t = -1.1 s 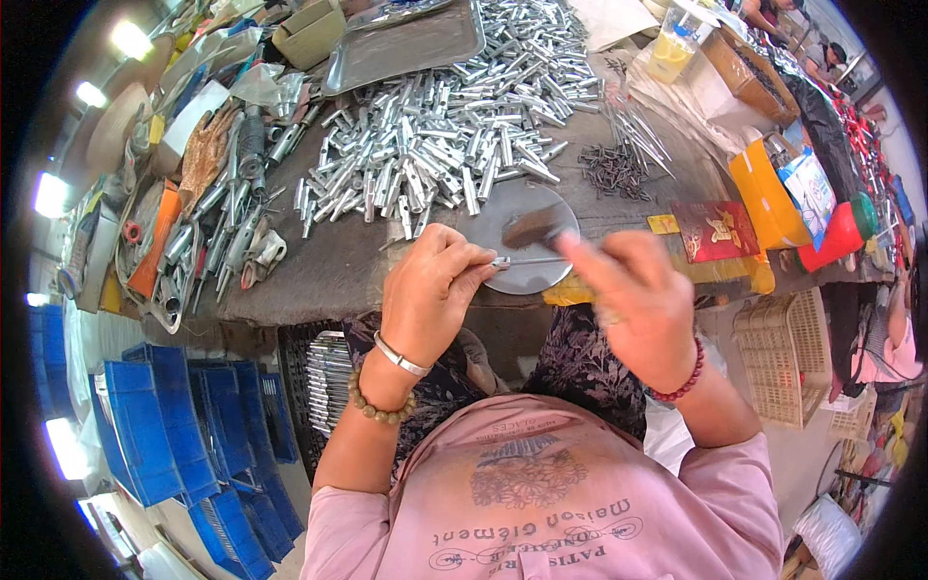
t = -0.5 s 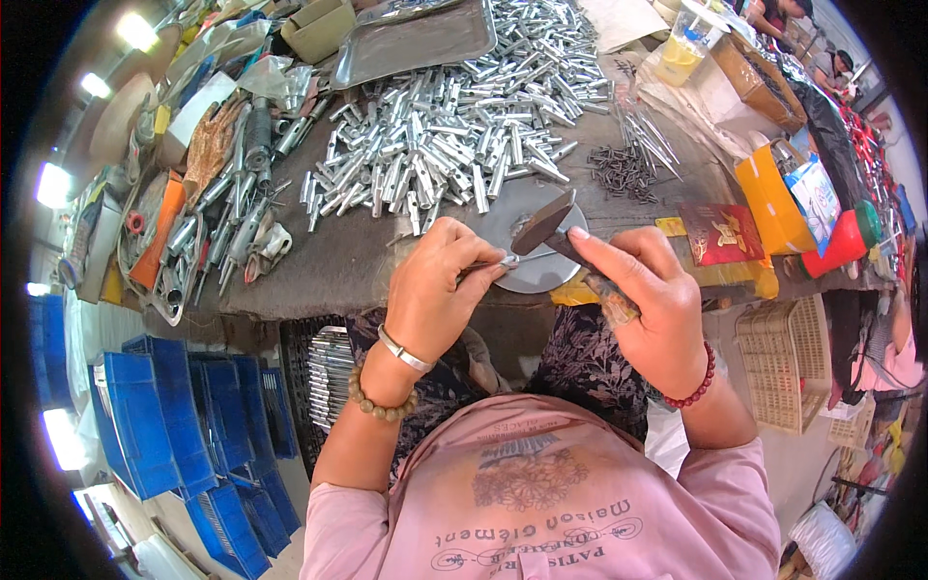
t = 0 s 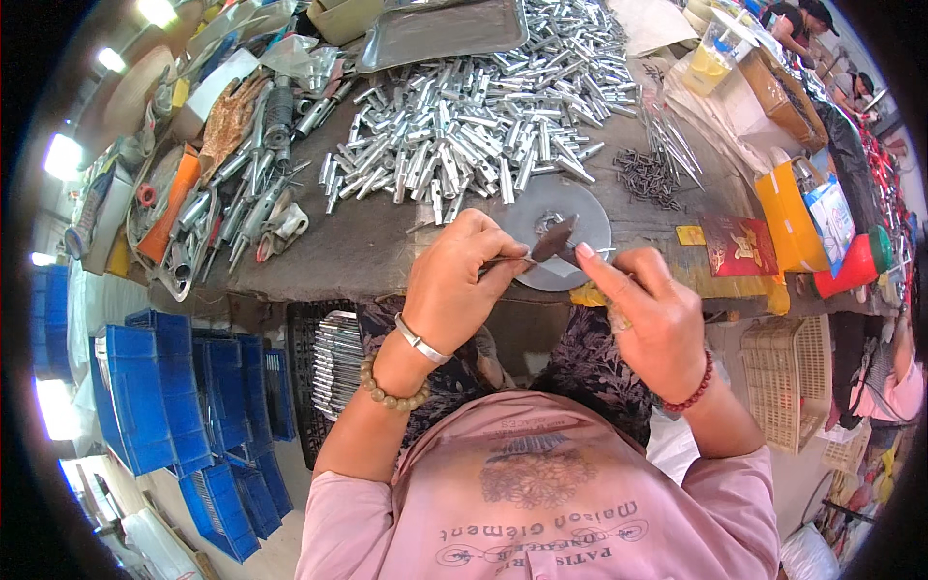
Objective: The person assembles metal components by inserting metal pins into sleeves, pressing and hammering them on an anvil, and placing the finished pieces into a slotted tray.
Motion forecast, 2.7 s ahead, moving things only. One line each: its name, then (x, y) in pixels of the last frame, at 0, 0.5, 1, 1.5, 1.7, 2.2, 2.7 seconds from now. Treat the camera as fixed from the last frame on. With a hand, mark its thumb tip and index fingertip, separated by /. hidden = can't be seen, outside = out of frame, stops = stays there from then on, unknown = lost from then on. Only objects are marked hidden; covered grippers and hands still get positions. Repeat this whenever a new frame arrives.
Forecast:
dark-handled hammer: (580, 260) (591, 233) (595, 226) stops
metal pin with silver sleeve: (522, 260) (542, 267) (543, 307) (466, 317) (365, 340) (343, 360) hidden
left hand: (514, 268)/(516, 253) (509, 269)/(516, 255) (511, 295)/(497, 246) (456, 315)/(424, 271) (354, 340)/(333, 324) (336, 354)/(323, 356) (273, 327)/(272, 323)
right hand: (628, 294)/(592, 252) (605, 289)/(591, 262) (547, 358)/(538, 330) (551, 342)/(535, 301) (582, 292)/(564, 256) (582, 294)/(562, 261) (577, 311)/(556, 275)

